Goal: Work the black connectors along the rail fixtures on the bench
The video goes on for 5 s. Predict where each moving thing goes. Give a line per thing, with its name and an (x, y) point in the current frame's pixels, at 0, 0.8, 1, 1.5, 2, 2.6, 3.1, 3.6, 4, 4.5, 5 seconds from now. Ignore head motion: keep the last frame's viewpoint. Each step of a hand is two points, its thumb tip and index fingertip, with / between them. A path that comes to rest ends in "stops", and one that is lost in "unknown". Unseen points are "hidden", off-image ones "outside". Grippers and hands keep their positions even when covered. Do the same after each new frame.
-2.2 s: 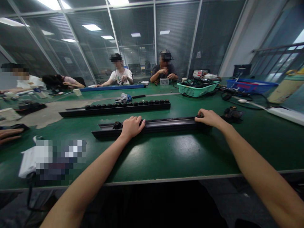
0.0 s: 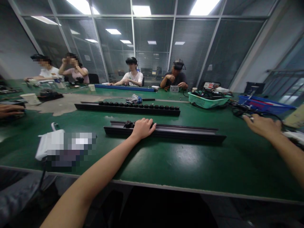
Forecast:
black connector: hidden (164, 126) (177, 127) (176, 126) (195, 126) (215, 127) hidden hidden hidden hidden hidden
black connector: hidden (153, 127) (167, 128) (167, 126) (167, 126) (167, 126) (167, 126) (167, 126) (167, 126) (167, 125) (170, 126)
left hand: (156, 124)/(151, 125) (147, 118)/(143, 122) (160, 127)/(156, 126) (160, 133)/(156, 125) (155, 126)/(152, 123) (153, 126)/(148, 123) (153, 126)/(144, 128) stops
right hand: (244, 116)/(249, 119) (161, 131)/(160, 124) (174, 130)/(173, 126) (172, 128)/(174, 126) (190, 129)/(192, 127) (210, 130)/(211, 128) unknown

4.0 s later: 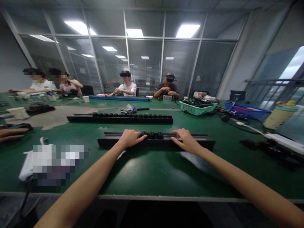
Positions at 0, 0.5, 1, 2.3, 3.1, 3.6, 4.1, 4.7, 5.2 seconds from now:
black connector: (160, 135) (160, 134) (164, 134) (183, 133) (219, 136) hidden hidden hidden hidden
black connector: (152, 135) (152, 135) (152, 135) (152, 135) (152, 135) (152, 135) (152, 135) (153, 134) (172, 134)
right hand: (172, 137)/(172, 134) (157, 136)/(160, 134) (160, 136)/(162, 135) (178, 135)/(182, 134) (216, 137)/(220, 137) (245, 136)/(253, 133) (170, 135)/(171, 131) (151, 138)/(152, 134) (169, 137)/(169, 135)

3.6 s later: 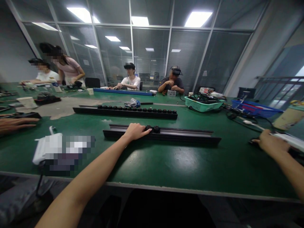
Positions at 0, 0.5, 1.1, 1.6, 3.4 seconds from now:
black connector: (156, 129) (156, 129) (158, 128) (177, 129) hidden
right hand: (253, 134)/(261, 132) (175, 130)/(176, 126) (155, 131)/(156, 128) (174, 132)/(174, 130) (225, 135)/(227, 133)

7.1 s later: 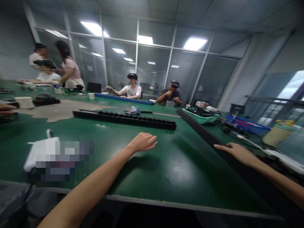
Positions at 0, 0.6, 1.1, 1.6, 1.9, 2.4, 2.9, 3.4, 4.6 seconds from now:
shorter black rail fixture: (222, 159) (250, 165) (255, 163) (257, 155) (257, 154) (252, 149) (217, 134) stops
long black rail with connector row: (126, 119) (126, 119) (126, 119) (126, 119) (126, 119) (126, 119) (126, 119) (135, 120) (137, 123)
left hand: (157, 143)/(152, 142) (160, 146)/(155, 147) (158, 142)/(153, 143) (158, 143)/(153, 144) (158, 142)/(153, 143) (158, 143)/(152, 145) (154, 142)/(148, 144) (154, 143)/(148, 145) (151, 144)/(146, 145)

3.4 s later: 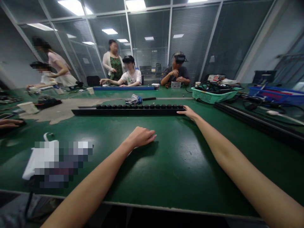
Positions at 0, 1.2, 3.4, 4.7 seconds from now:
long black rail with connector row: (130, 111) (131, 115) (155, 129) (164, 133)
black connector: hidden hidden (243, 129) (269, 131)
left hand: (156, 136)/(149, 138) (153, 138)/(147, 139) (146, 128)/(137, 122) (153, 129)/(142, 123)
right hand: (177, 112)/(180, 105) (180, 121)/(184, 114) unknown

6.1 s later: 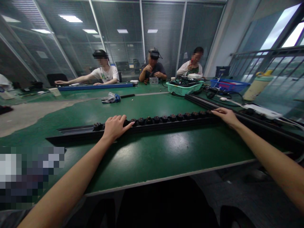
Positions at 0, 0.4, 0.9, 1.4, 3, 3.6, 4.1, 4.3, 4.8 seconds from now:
long black rail with connector row: (138, 125) (138, 126) (138, 126) (139, 126) (139, 126) (139, 126) (140, 126) (142, 126) (129, 129)
black connector: (214, 112) (216, 113) (217, 113) (218, 113) (226, 113) (230, 115) hidden hidden hidden
left hand: (134, 123)/(126, 121) (132, 122)/(124, 121) (131, 122)/(124, 123) (131, 122)/(124, 123) (131, 122)/(124, 123) (131, 123)/(124, 124) (131, 123)/(123, 125) (130, 122)/(123, 125) (120, 120)/(111, 127)
right hand: (212, 112)/(213, 112) (211, 112)/(212, 111) (212, 113)/(213, 112) (213, 112)/(214, 112) (219, 112)/(222, 112) (226, 114)/(226, 111) (206, 112)/(205, 113) (207, 112)/(205, 113) (199, 114)/(197, 115)

